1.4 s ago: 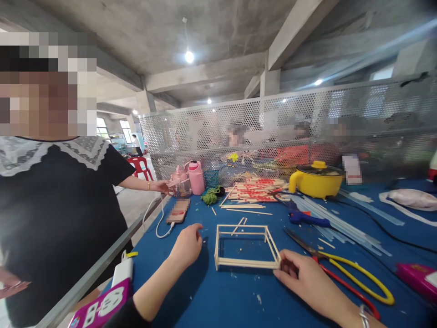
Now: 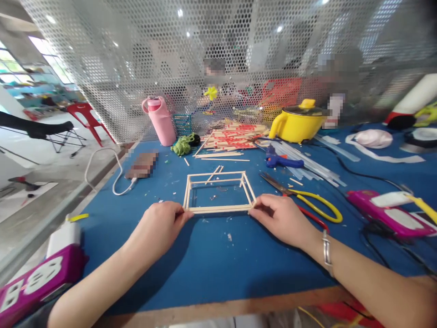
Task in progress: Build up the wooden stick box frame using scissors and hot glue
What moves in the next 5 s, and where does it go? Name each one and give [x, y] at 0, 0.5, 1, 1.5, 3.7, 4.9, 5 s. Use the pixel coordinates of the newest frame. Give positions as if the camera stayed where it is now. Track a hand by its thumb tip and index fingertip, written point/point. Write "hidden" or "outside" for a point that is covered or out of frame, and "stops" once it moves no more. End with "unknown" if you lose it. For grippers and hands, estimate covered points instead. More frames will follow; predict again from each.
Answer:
wooden stick box frame: [218, 192] [218, 194] [229, 193] [218, 192] [214, 201] [218, 199] [218, 198]
left hand: [190, 212]/[182, 224] [192, 215]/[186, 223] [236, 196]/[225, 208] [243, 210]/[237, 217] [177, 241]/[171, 235] [189, 221]/[182, 228] [189, 222]/[183, 227]

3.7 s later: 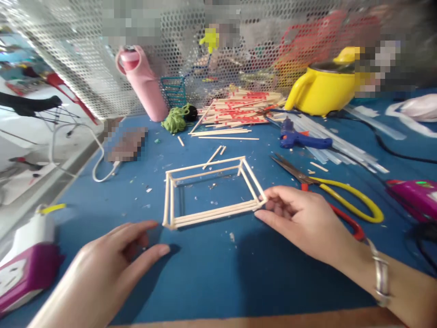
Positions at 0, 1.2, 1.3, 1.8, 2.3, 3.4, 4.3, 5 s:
wooden stick box frame: [212, 193] [217, 189] [217, 189] [215, 187] [215, 190] [226, 193] [223, 189] [236, 202]
left hand: [164, 243]/[160, 232] [180, 218]/[174, 222] [180, 218]/[175, 222] [177, 207]/[168, 206] [202, 211]/[207, 211] [227, 218]/[220, 203] [209, 183]/[209, 196] [204, 177]/[208, 188]
right hand: [258, 211]/[263, 209] [261, 214]/[270, 220] [261, 213]/[270, 219] [254, 225]/[261, 227] [275, 194]/[259, 161] [235, 229]/[240, 237] [231, 235]/[227, 206] [264, 169]/[258, 160]

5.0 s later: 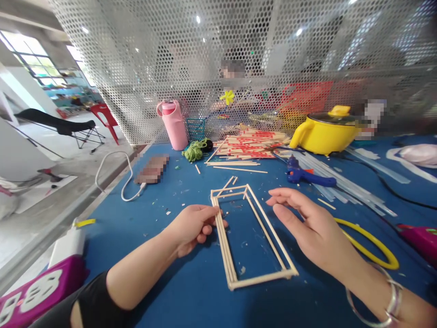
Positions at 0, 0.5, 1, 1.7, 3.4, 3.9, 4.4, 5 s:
wooden stick box frame: [247, 232] [246, 231] [241, 232] [241, 232] [241, 232] [239, 236] [243, 240] [240, 237]
long thin wooden stick: [241, 169] [241, 169] [239, 169] hidden hidden hidden [236, 271] [232, 263]
left hand: [220, 206]/[223, 216] [216, 204]/[220, 216] [208, 202]/[209, 183] [214, 206]/[216, 191] [192, 211]/[198, 201] [197, 216]/[203, 204] [198, 217]/[207, 207] [201, 216]/[208, 207]
right hand: [275, 204]/[269, 195] [265, 211]/[261, 199] [257, 173]/[255, 168] unknown

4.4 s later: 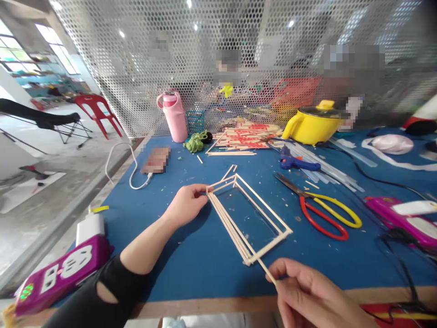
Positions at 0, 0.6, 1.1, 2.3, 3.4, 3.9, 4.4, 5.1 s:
wooden stick box frame: [245, 217] [243, 215] [243, 216] [245, 216] [239, 213] [233, 208] [237, 192] [235, 192]
long thin wooden stick: [242, 237] [240, 231] [239, 231] [238, 231] [312, 302] [322, 318] outside [298, 260]
left hand: [208, 198]/[214, 191] [210, 197]/[214, 191] [211, 197]/[214, 190] [210, 197]/[214, 192] [219, 249]/[238, 241] [237, 233]/[239, 228] [251, 212]/[250, 198] [294, 265]/[302, 248]
right hand: [269, 271]/[265, 284] [265, 267]/[261, 279] [263, 270]/[257, 278] [262, 269]/[256, 272] outside unknown

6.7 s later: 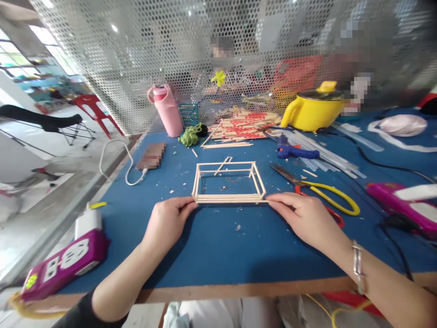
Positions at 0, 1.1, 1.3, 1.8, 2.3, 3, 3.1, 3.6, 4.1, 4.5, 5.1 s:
long thin wooden stick: [235, 201] [234, 201] [235, 203] [236, 210] [246, 232] [318, 245] [323, 255] [345, 307] [347, 306] [305, 276] [259, 244]
scissors with red and yellow handles: [313, 190] [313, 190] [313, 190] [313, 190] [308, 193] outside outside outside outside [349, 317] [316, 211]
left hand: [194, 202]/[196, 200] [194, 203]/[193, 201] [209, 212]/[205, 206] [267, 212]/[263, 210] [278, 222]/[272, 243] [319, 250]/[310, 261] [327, 261]/[318, 273] [352, 307]/outside [344, 306]/outside [319, 281]/[310, 309] [306, 287]/[311, 272]
right hand: [272, 201]/[264, 200] [273, 201]/[264, 200] [273, 201]/[264, 201] [280, 211]/[270, 211] [318, 205]/[314, 191] outside/[358, 327] outside outside/[340, 313] outside outside [303, 213]/[348, 225]

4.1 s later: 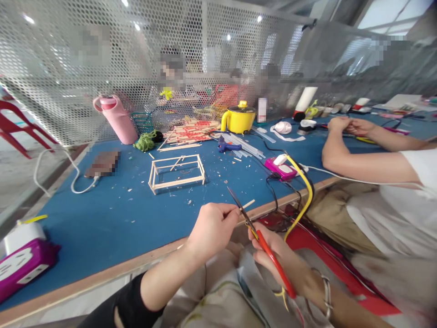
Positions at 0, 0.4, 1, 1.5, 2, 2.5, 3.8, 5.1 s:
long thin wooden stick: [238, 211] [221, 206] [197, 198] [179, 159] [178, 169] [180, 177] [182, 179] [231, 170]
scissors with red and yellow handles: [260, 239] [255, 230] [239, 179] stops
left hand: [236, 212]/[233, 230] [233, 211]/[228, 226] [219, 208]/[225, 204] [169, 161]/[160, 139] [154, 174]/[151, 174] [156, 173]/[156, 177] [160, 176]/[160, 177] [196, 203]/[203, 193]
right hand: [260, 255]/[254, 244] [258, 249]/[259, 245] [229, 181]/[249, 181] [192, 161]/[193, 164] [191, 163]/[191, 170] [193, 171]/[195, 179] [203, 172]/[204, 175] [243, 171]/[248, 170]

